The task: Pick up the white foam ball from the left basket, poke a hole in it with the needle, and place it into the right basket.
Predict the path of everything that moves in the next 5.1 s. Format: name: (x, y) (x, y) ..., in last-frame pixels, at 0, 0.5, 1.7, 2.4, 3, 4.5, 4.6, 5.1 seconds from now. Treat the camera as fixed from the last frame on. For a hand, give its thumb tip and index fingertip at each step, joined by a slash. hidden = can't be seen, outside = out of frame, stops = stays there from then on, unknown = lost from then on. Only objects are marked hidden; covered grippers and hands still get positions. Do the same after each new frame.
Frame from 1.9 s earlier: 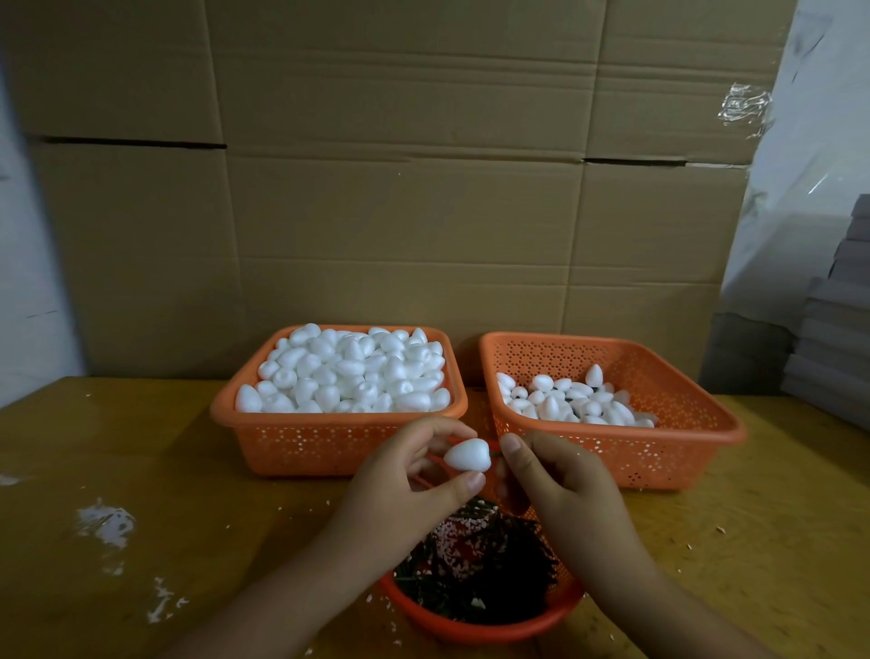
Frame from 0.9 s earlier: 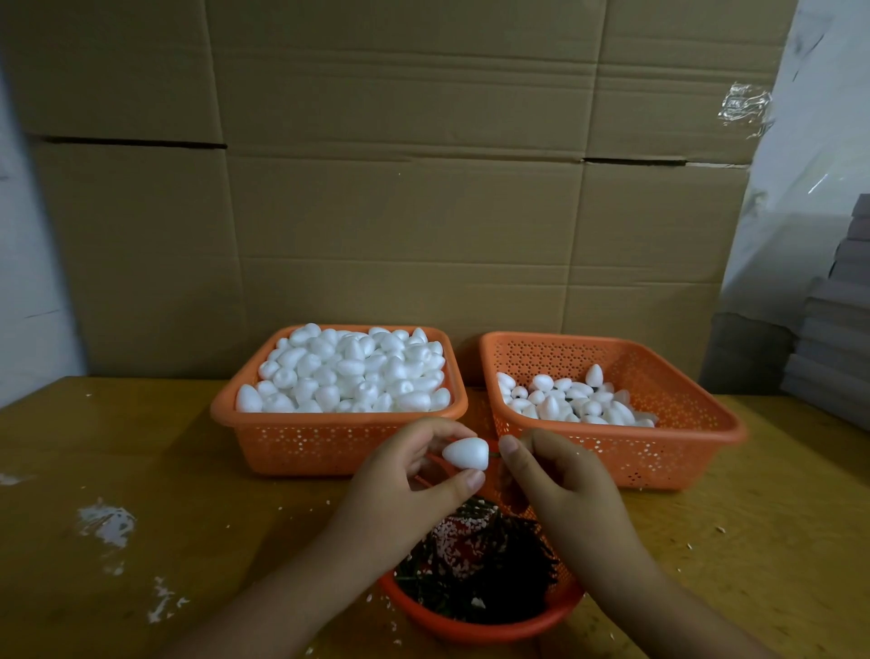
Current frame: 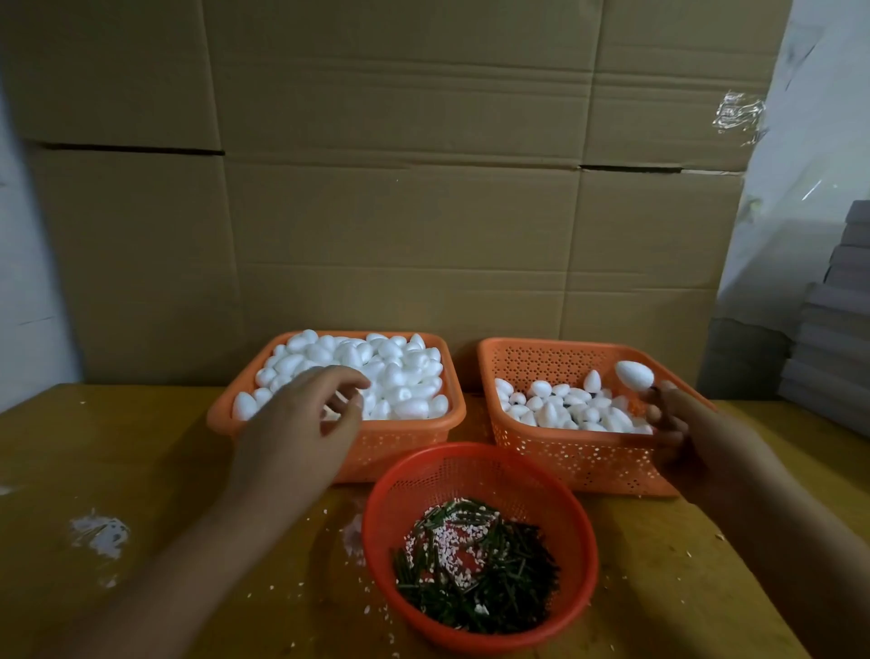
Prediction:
white foam ball: hidden hidden (327, 407) (463, 418) (456, 435) (455, 431) (459, 435) (452, 439)
left hand: (362, 399)/(374, 389) (343, 403)/(333, 426) (367, 396)/(360, 381) (462, 417)/(471, 411) (461, 432)/(462, 423) (454, 434)/(470, 418) (463, 440)/(463, 426) (480, 435)/(472, 441)
right hand: (654, 385)/(637, 393) (532, 432)/(512, 428) (444, 606)/(412, 546) (443, 606)/(411, 548) (445, 588)/(417, 545) (450, 585)/(417, 536) (450, 585)/(420, 541) (448, 582)/(420, 546)

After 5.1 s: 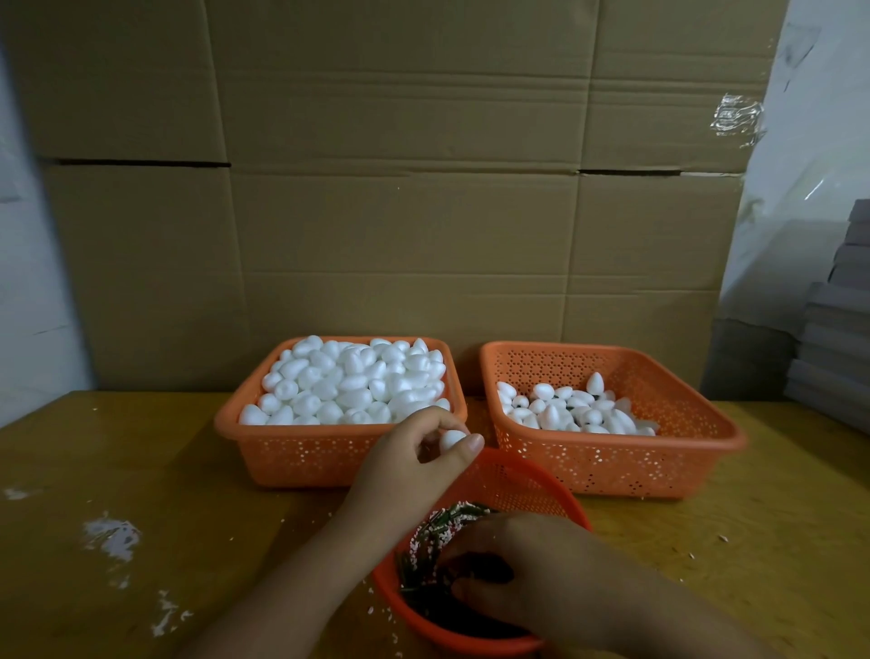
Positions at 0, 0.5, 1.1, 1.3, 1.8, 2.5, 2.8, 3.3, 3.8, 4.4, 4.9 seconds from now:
white foam ball: (453, 442) (466, 446) (471, 441) (466, 442) (470, 450) (459, 442) (449, 434) (446, 441) (458, 437) (464, 431) (470, 436)
short green needle stem: hidden hidden hidden hidden hidden hidden hidden (500, 472) (486, 474) (481, 487) (488, 479)
left hand: (481, 437)/(473, 443) (473, 462)/(467, 433) (467, 428)/(490, 427) (478, 441)/(477, 443) (488, 454)/(498, 434) (469, 430)/(468, 431) (463, 431)/(468, 427) (463, 452)/(461, 431) (463, 419)/(476, 430) (470, 430)/(468, 420) (479, 427)/(476, 425)
right hand: (450, 582)/(423, 547) (451, 583)/(420, 540) (451, 582)/(420, 543) (451, 585)/(421, 538) (468, 598)/(430, 567) (480, 500)/(463, 489) (484, 488)/(474, 474) (499, 481)/(487, 465) (490, 472)/(464, 451) (485, 483)/(458, 477) (483, 487)/(452, 467)

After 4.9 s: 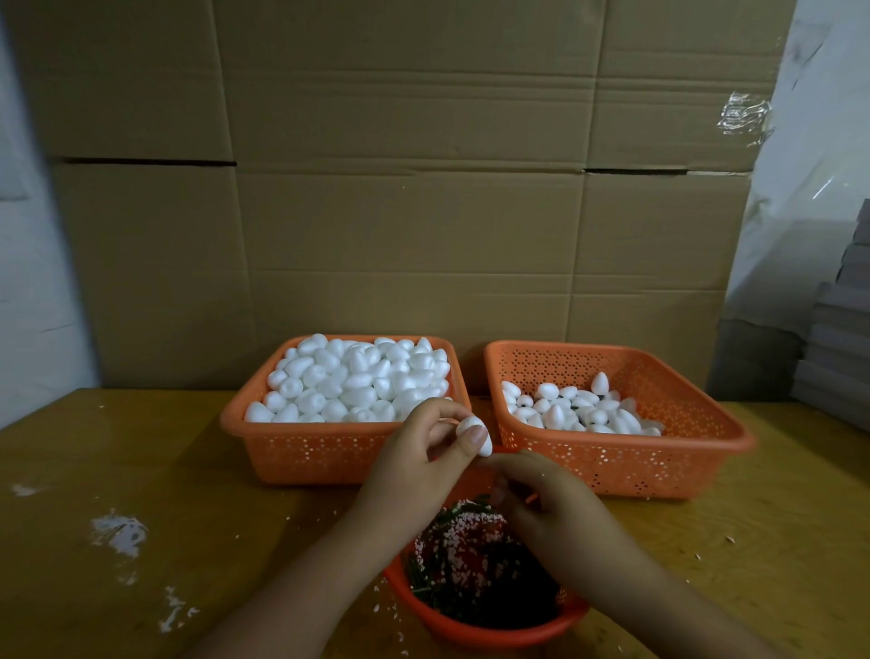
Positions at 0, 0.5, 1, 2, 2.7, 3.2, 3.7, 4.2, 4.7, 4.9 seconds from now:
white foam ball: (476, 435) (486, 445) (475, 426) (475, 440) (480, 432) (488, 441) stops
short green needle stem: (493, 478) (500, 470) (494, 470) (496, 473) (514, 436) (513, 449) stops
left hand: (485, 426)/(482, 424) (499, 448)/(492, 433) (475, 428)/(480, 421) (469, 410)/(480, 452) (480, 443)/(486, 418) (489, 450)/(493, 428) (485, 453)/(497, 438) (478, 445)/(490, 430) stops
right hand: (489, 487)/(458, 466) (502, 468)/(478, 432) (503, 472)/(486, 455) (499, 471)/(486, 457) (523, 446)/(520, 444) (515, 453)/(513, 448) (510, 458)/(511, 442) (519, 445)/(514, 454) stops

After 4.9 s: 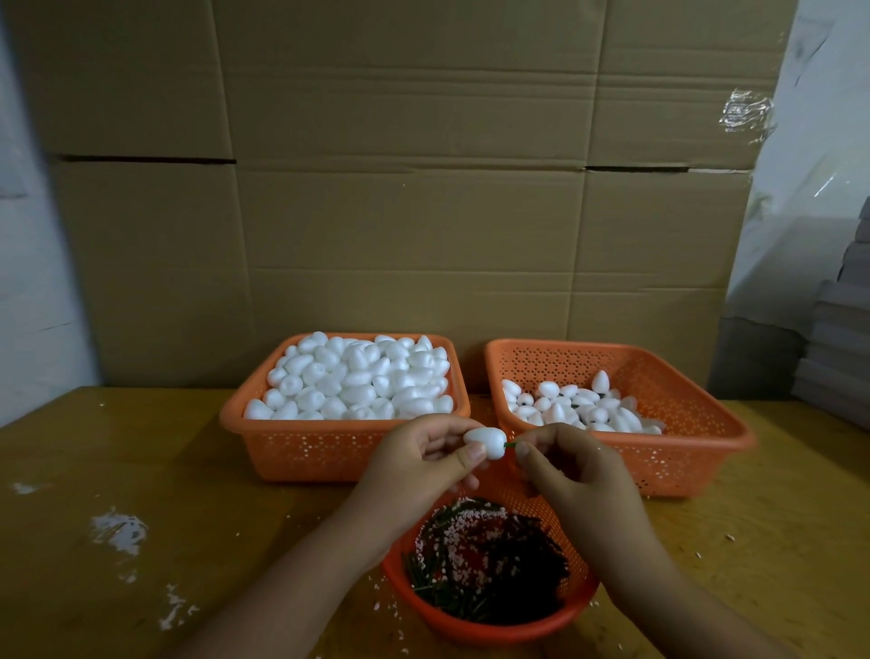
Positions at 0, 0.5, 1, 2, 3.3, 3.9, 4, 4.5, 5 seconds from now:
white foam ball: (485, 443) (527, 405) hidden hidden hidden hidden hidden hidden hidden
white foam ball: hidden hidden hidden hidden (354, 410) (439, 427) (467, 450) (479, 462) (458, 441)
short green needle stem: (510, 446) (550, 410) hidden hidden hidden hidden hidden hidden hidden
left hand: (480, 447)/(490, 433) (478, 429)/(485, 406) (403, 409)/(400, 412) (401, 423)/(394, 415) (361, 401)/(379, 397) (455, 364)/(450, 420) (484, 386)/(480, 448) (486, 436)/(496, 457) (479, 446)/(475, 427)
right hand: (517, 447)/(511, 454) (559, 414)/(554, 427) (589, 412)/(580, 399) (462, 594)/(428, 535) (462, 588)/(430, 543) (462, 584)/(431, 544) (462, 584)/(431, 544) (485, 524)/(455, 524) (516, 459)/(502, 456)

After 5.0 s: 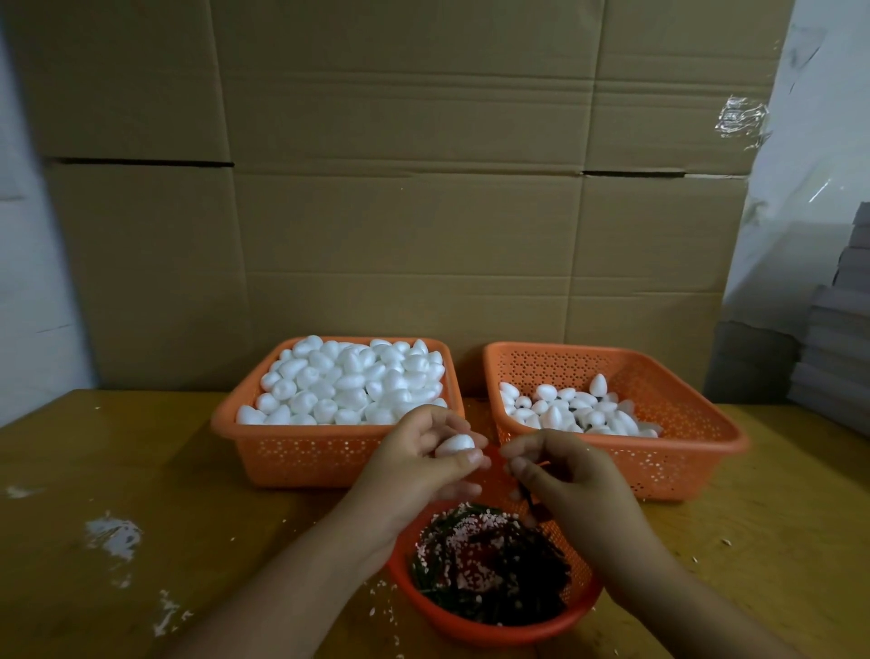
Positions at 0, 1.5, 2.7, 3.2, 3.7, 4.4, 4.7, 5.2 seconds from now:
white foam ball: (455, 446) (479, 446) (442, 442) (454, 437) (452, 433) (454, 420) (466, 432) (470, 438)
left hand: (476, 450)/(472, 431) (485, 454)/(486, 432) (480, 425)/(459, 436) (445, 408)/(471, 420) (473, 444)/(454, 423) (460, 421)/(476, 410) (475, 423)/(483, 450) (501, 450)/(475, 444)
right hand: (513, 463)/(499, 461) (507, 473)/(484, 446) (488, 494)/(479, 459) (483, 499)/(478, 476) (478, 511)/(477, 495) (479, 512)/(473, 501) (477, 515)/(474, 506) (476, 518)/(465, 506)

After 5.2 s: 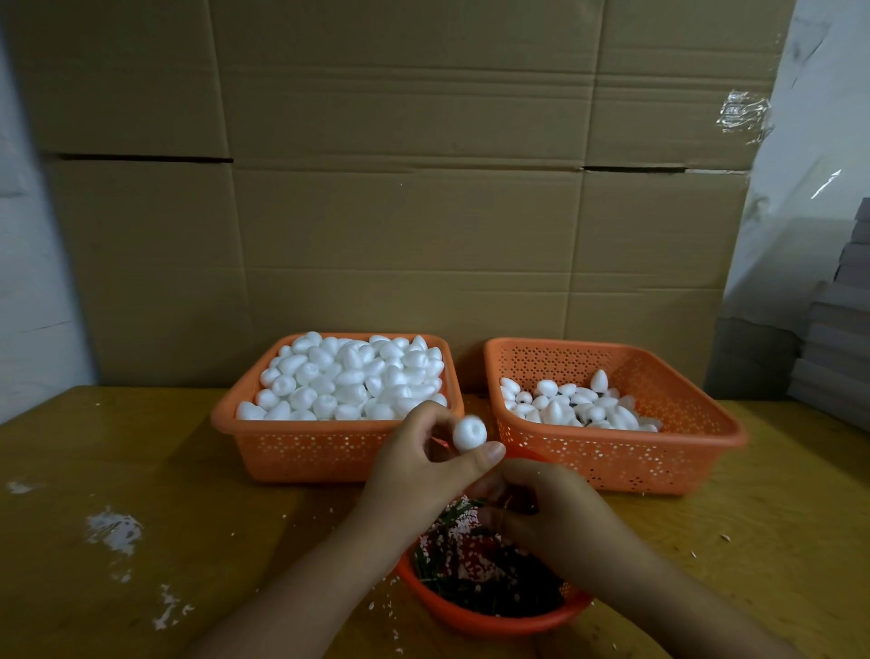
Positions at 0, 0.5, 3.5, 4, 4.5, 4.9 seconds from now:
white foam ball: hidden hidden hidden (410, 401) (408, 360) (418, 359)
left hand: (500, 445)/(474, 439) (479, 449)/(481, 449) (353, 460)/(371, 455) (416, 396)/(405, 418) (421, 370)/(420, 351) (411, 326)/(452, 361)
right hand: (475, 513)/(464, 500) (474, 516)/(463, 505) (471, 548)/(445, 536) (467, 542)/(440, 530) (466, 549)/(439, 531) (470, 549)/(443, 531)

